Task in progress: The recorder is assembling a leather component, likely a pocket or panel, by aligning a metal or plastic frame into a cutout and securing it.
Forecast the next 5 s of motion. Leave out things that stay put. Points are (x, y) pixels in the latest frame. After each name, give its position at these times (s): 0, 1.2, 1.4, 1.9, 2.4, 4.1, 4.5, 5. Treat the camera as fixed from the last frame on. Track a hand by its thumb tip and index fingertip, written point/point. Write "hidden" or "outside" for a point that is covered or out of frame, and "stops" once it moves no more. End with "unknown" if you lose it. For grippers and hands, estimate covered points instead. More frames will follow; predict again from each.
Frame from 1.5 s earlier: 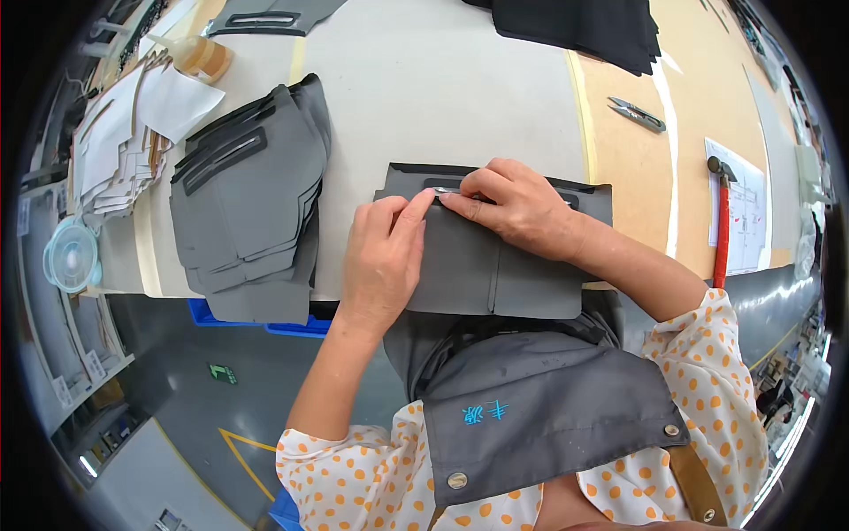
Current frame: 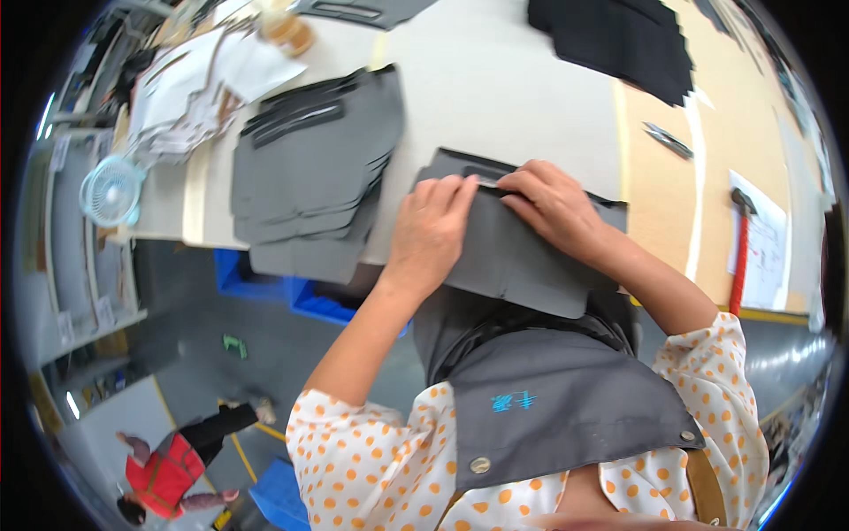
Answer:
gray leather panel with black-edged slot: (515, 234) (511, 230) (510, 228) (499, 218) (500, 215) (509, 234) stops
left hand: (459, 209)/(473, 179) (456, 219)/(479, 189) (459, 217)/(478, 187) (450, 208)/(470, 181) (452, 200)/(469, 175) (458, 217)/(484, 186) (460, 217)/(485, 186) (473, 224)/(497, 193)
right hand: (512, 202)/(506, 185) (511, 212)/(489, 192) (505, 211)/(486, 194) (492, 201)/(479, 184) (485, 195)/(482, 183) (519, 212)/(503, 194) (523, 204)/(515, 192) (531, 217)/(515, 198)

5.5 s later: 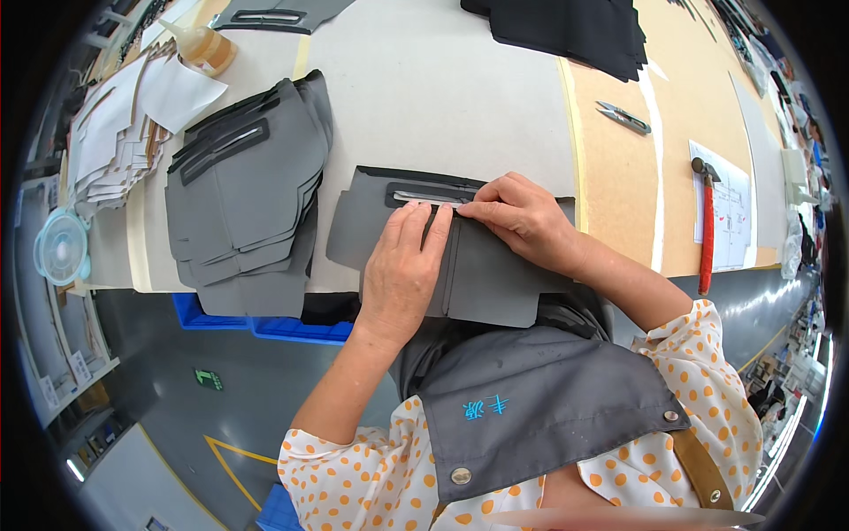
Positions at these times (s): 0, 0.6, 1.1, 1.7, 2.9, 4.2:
left hand: (423, 244)/(446, 203) (432, 247)/(449, 206) (439, 255)/(452, 216) (436, 256)/(456, 214) (437, 257)/(455, 217) (447, 261)/(468, 218)
right hand: (482, 218)/(465, 206) (490, 223)/(468, 210) (496, 239)/(470, 215) (497, 232)/(473, 216) (498, 245)/(470, 217) (511, 242)/(486, 221)

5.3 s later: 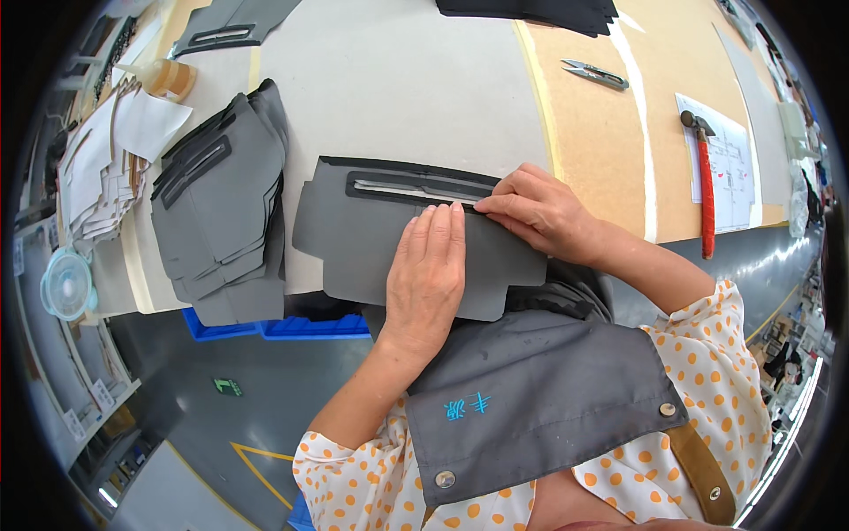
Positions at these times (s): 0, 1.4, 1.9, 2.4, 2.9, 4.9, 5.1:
gray leather panel with black-edged slot: (418, 236) (418, 236) (415, 236) (414, 233) (415, 231) (437, 150) (438, 156)
left hand: (446, 251)/(462, 203) (463, 255)/(484, 210) (465, 259)/(480, 213) (458, 258)/(478, 214) (413, 255)/(440, 215) unknown
right hand: (498, 218)/(482, 206) (520, 225)/(501, 213) (534, 239)/(503, 218) (533, 231)/(500, 215) (516, 229)/(500, 220) (430, 198)/(434, 191) (438, 199)/(446, 195)

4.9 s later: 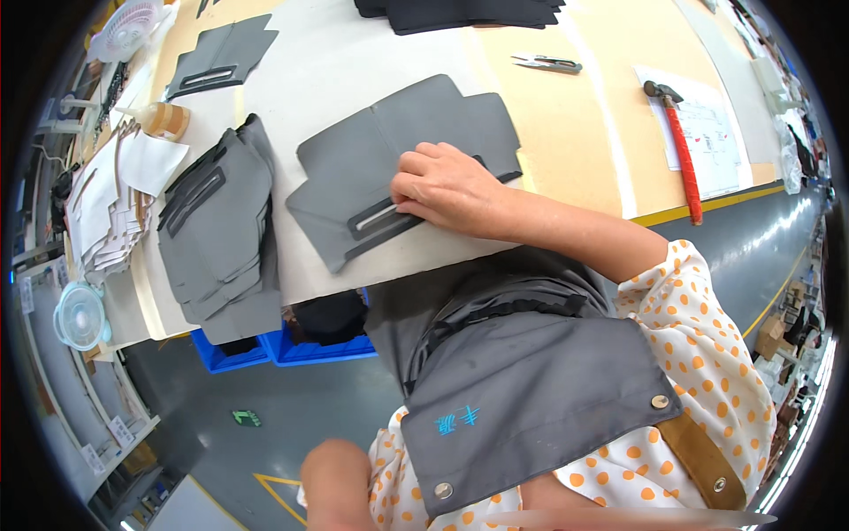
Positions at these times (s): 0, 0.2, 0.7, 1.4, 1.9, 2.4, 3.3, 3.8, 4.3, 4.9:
gray leather panel with black-edged slot: (398, 165) (400, 171) (412, 154) (411, 155) (412, 157) stops
right hand: (399, 210)/(401, 204) (407, 210)/(412, 205) (394, 207)/(396, 198) (401, 212)/(369, 209) (404, 220)/(375, 209) (402, 223)/(371, 209) (393, 221)/(371, 209) (411, 219)/(384, 213) (412, 217)/(388, 204) (428, 217)/(399, 214)

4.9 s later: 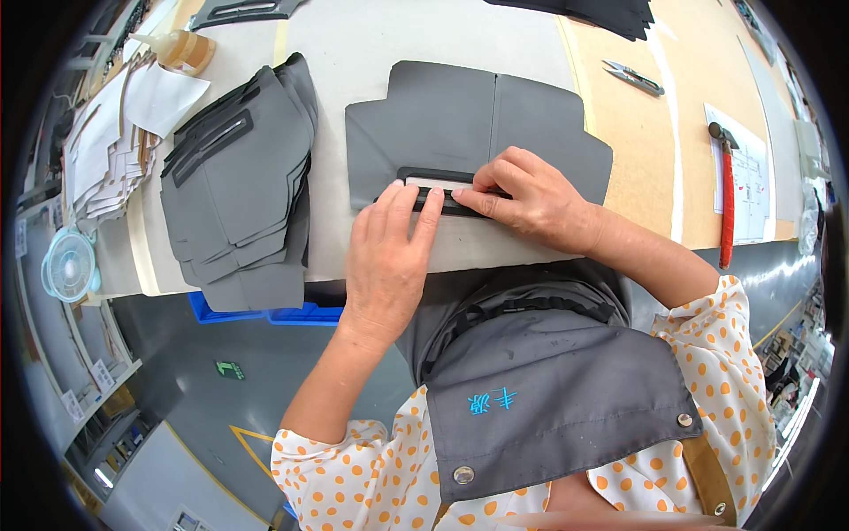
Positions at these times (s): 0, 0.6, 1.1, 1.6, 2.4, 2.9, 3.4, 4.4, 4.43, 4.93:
left hand: (403, 233)/(438, 188) (411, 238)/(446, 189) (418, 238)/(455, 193) (424, 241)/(456, 193) (436, 252)/(470, 208) (441, 252)/(470, 211) (434, 249)/(466, 209) (437, 253)/(477, 208) (437, 253)/(479, 208) (442, 255)/(487, 208)
right hand: (492, 203)/(464, 192) (491, 203)/(482, 192) (502, 206)/(474, 194) (502, 206)/(486, 195) (506, 210)/(491, 198) (520, 224)/(495, 205) (513, 229)/(492, 206) (521, 225)/(499, 211) (521, 226)/(499, 211) (530, 228)/(510, 212)

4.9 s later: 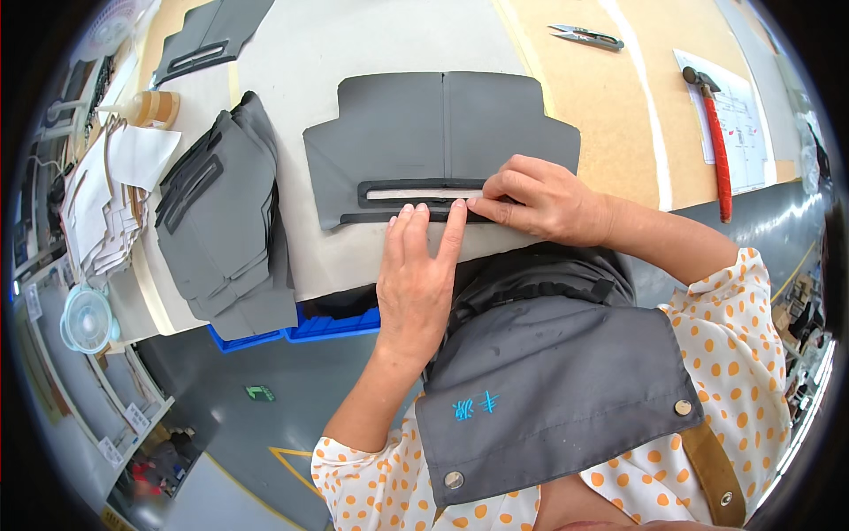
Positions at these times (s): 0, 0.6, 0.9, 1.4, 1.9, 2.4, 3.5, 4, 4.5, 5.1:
left hand: (423, 255)/(456, 203) (427, 253)/(449, 201) (442, 251)/(462, 204) (454, 248)/(470, 200) (462, 251)/(481, 202) (472, 252)/(488, 205) (391, 257)/(405, 210) (399, 260)/(419, 209) (393, 268)/(423, 209) (394, 268)/(420, 207)
right hand: (505, 214)/(480, 202) (501, 208)/(479, 202) (511, 211)/(481, 202) (513, 204)/(497, 197) (525, 202)/(505, 201) (542, 212)/(509, 202) (466, 214)/(430, 206) (482, 218)/(441, 201) (483, 222)/(439, 202) (482, 211)/(442, 208)

